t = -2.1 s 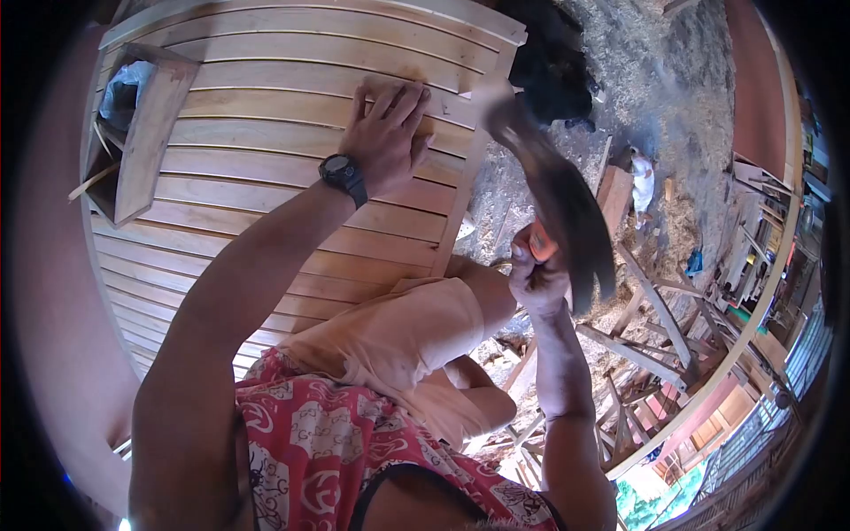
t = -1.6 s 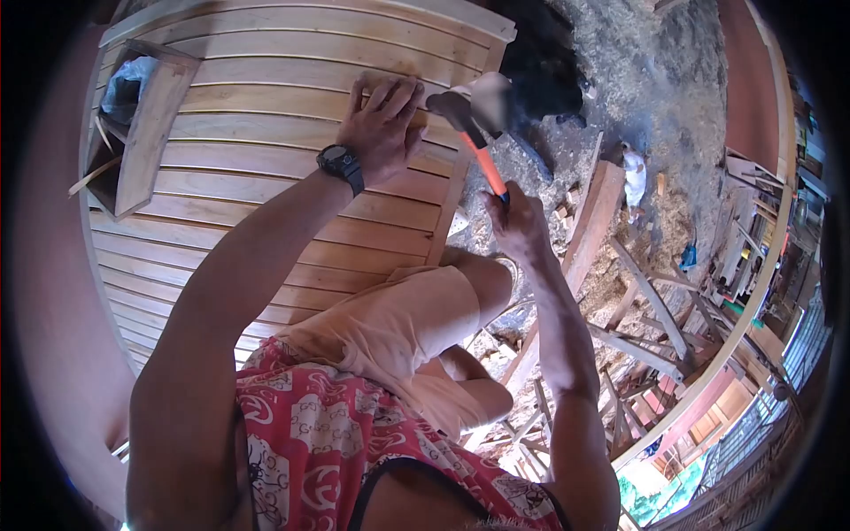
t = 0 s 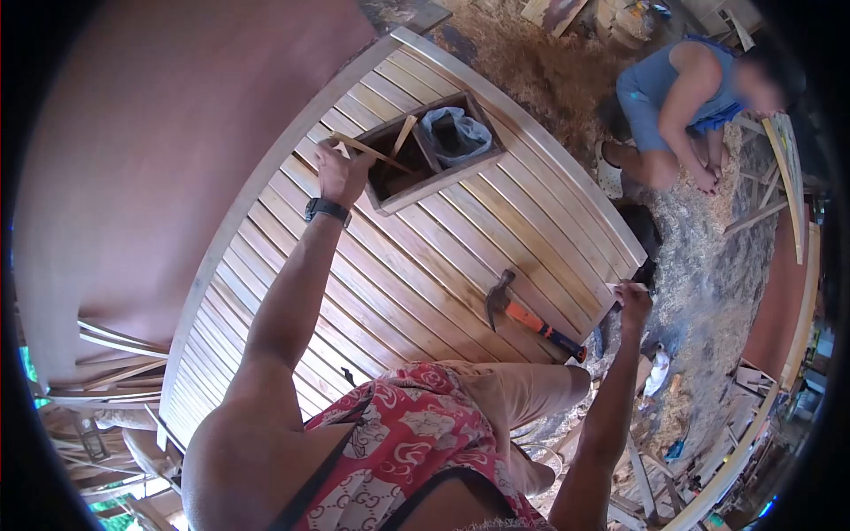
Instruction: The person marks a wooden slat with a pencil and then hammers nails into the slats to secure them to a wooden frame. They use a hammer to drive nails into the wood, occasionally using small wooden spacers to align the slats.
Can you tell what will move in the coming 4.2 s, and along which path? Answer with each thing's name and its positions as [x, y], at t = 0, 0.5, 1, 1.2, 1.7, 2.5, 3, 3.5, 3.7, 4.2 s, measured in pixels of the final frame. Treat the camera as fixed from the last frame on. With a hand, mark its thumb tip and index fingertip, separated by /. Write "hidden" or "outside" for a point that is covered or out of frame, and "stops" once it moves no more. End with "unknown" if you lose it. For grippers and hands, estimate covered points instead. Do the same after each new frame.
wooden two-compartment nail box: [428, 151] [434, 190] [442, 227] stops
small flat wooden spacer: [626, 287] [655, 286] [633, 306] [551, 400] [430, 377] [467, 355] [463, 364] [578, 301] hidden hidden
left hand: [364, 155]/[338, 143] [379, 217]/[363, 188] [338, 180]/[335, 164] [367, 155]/[345, 129] stops
right hand: [626, 283]/[627, 279] [667, 282]/[664, 275] [638, 293]/[635, 279] [566, 417]/[550, 395] outside/[583, 482] [608, 501]/[616, 459] [602, 488]/[632, 449] [528, 309]/[538, 275] [526, 319]/[538, 303] [536, 327]/[541, 319]

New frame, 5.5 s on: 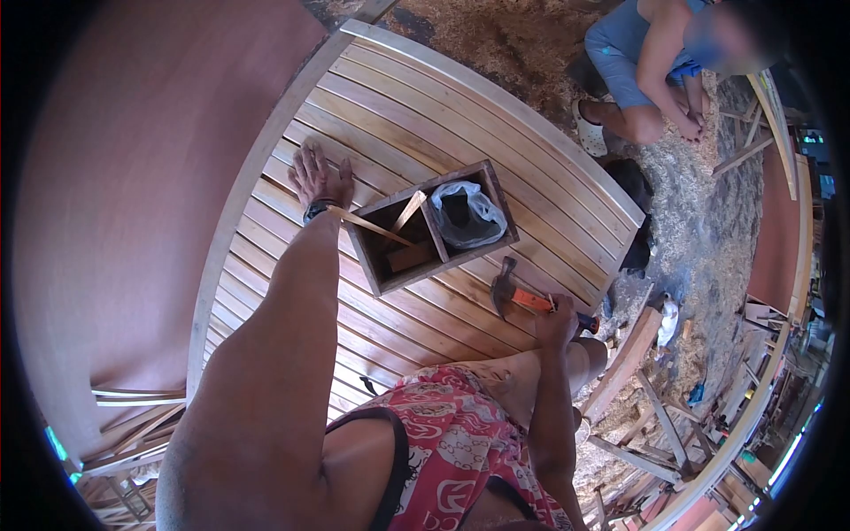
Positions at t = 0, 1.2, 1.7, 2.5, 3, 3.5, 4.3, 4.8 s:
claw hammer with orange and blue handle: [539, 303] [540, 304] [543, 315] [639, 442] [600, 393] [403, 15] [321, 17] [279, 41]
small flat wooden spacer: hidden hidden hidden hidden hidden [458, 45] [316, 17] [296, 29]
left hand: [344, 162]/[313, 142] [344, 161]/[312, 142] [348, 162]/[314, 145] [260, 247]/[229, 238] [338, 151]/[323, 118] [356, 96]/[345, 76] [334, 90]/[330, 90] [380, 112]/[380, 88]
right hand: [546, 310]/[550, 298] [547, 306]/[551, 298] [545, 306]/[548, 298] [622, 414]/[623, 407] [609, 341]/[606, 325] outside/[443, 11] outside [258, 33]/[268, 28]

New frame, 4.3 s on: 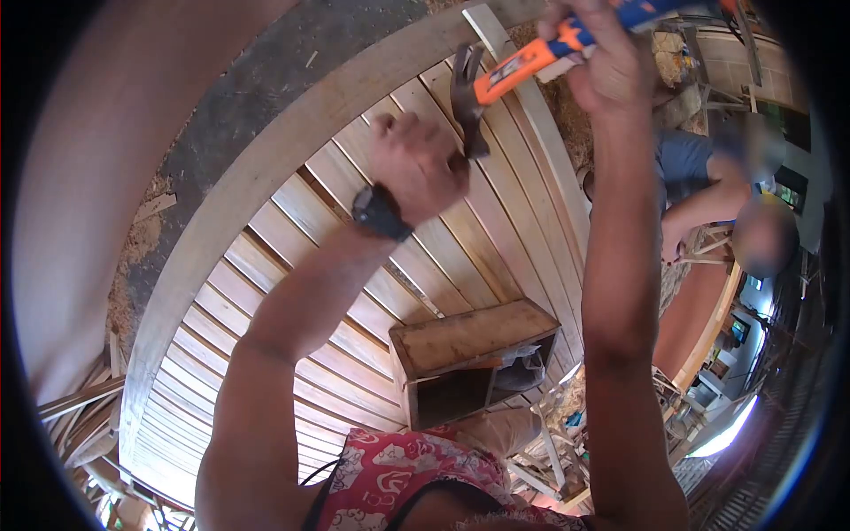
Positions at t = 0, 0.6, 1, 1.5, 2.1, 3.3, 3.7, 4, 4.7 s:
claw hammer with orange and blue handle: [547, 50] [459, 38] [493, 22] [457, 50] [503, 36] [514, 65] [576, 158] [619, 198] [604, 296]
small flat wooden spacer: [563, 65] [490, 28] [502, 9] outside outside [576, 2] [664, 166] [650, 281] [624, 365]
small metal nail: hidden hidden hidden hidden hidden hidden [467, 93] [450, 105] hidden
left hand: [443, 148]/[439, 148] [482, 210]/[497, 174] [486, 213]/[499, 169] [488, 212]/[492, 163] [484, 215]/[490, 159] [450, 165]/[448, 140] [438, 133]/[449, 79] [438, 113]/[453, 105] [407, 79]/[408, 79]

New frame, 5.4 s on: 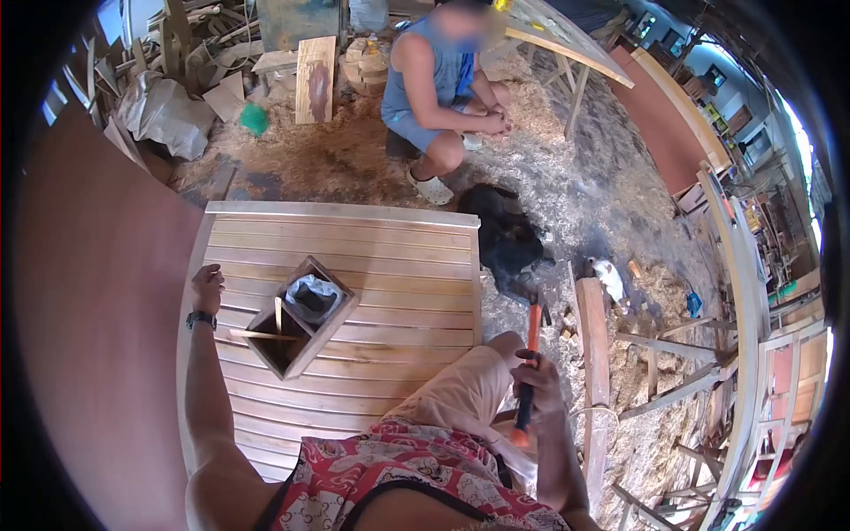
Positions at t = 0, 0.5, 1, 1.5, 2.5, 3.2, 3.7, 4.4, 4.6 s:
claw hammer with orange and blue handle: [531, 352] [565, 361] [592, 375] [667, 296] [632, 159] [414, 25] [219, 40] [145, 123] [173, 167]
small flat wooden spacer: hidden hidden hidden hidden hidden [419, 17] [254, 35] [203, 108] [231, 142]
left hand: [218, 273]/[219, 266] [461, 396]/[456, 390] [509, 372]/[500, 370] [529, 308]/[518, 314] [516, 334]/[509, 327] [386, 188]/[370, 188] [253, 36]/[257, 37] [211, 91]/[214, 89] [230, 119]/[234, 117]
right hand: [516, 371]/[519, 354] [561, 366]/[559, 351] [595, 369]/[589, 371] [673, 296]/[669, 302] [630, 148]/[629, 154] [416, 19]/[417, 26] [216, 35]/[211, 46] [156, 108]/[155, 118] [181, 158]/[180, 162]

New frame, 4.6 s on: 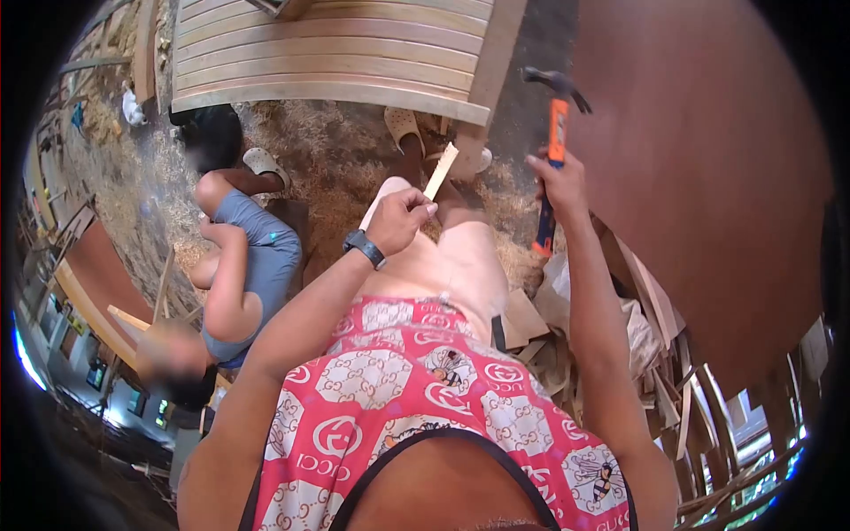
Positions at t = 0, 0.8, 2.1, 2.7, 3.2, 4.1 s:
claw hammer with orange and blue handle: [555, 157] [494, 28] [494, 28] [494, 28] [497, 29] [553, 136]
small flat wooden spacer: [440, 174] [462, 125] [461, 73] [461, 87] stops
left hand: [431, 208]/[428, 213] [456, 165]/[458, 162] [410, 70]/[405, 64] [411, 71]/[410, 61] [412, 62]/[411, 54] [454, 59]/[455, 52]
right hand: [532, 159]/[540, 159] [477, 108]/[467, 99] [457, 76]/[457, 72] [460, 85]/[456, 80] [514, 68]/[524, 43] [531, 144]/[535, 137]

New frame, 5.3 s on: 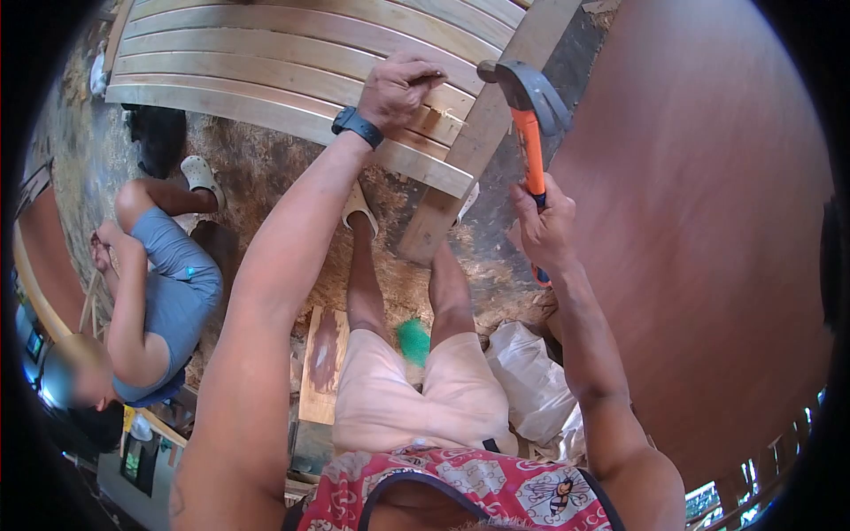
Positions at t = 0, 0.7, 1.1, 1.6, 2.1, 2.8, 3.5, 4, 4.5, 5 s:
claw hammer with orange and blue handle: [534, 179] [524, 176] [507, 168] [526, 171] [556, 165] [531, 133] [533, 152] [525, 119] [559, 13] outside
left hand: [440, 81]/[442, 71] [441, 87]/[447, 76] [439, 88]/[445, 80] [432, 87]/[441, 76] [413, 115]/[416, 84] [410, 113]/[412, 82] [408, 115]/[413, 86] [408, 115]/[413, 84] [406, 117]/[398, 71] [415, 120]/[397, 79]
right hand: [510, 186]/[521, 193] [503, 189]/[513, 193] [492, 184]/[507, 185] [509, 193]/[523, 190] [512, 201]/[528, 203] [518, 171]/[535, 182] [508, 169]/[525, 176] [513, 150]/[534, 159] [571, 47]/[579, 41] outside

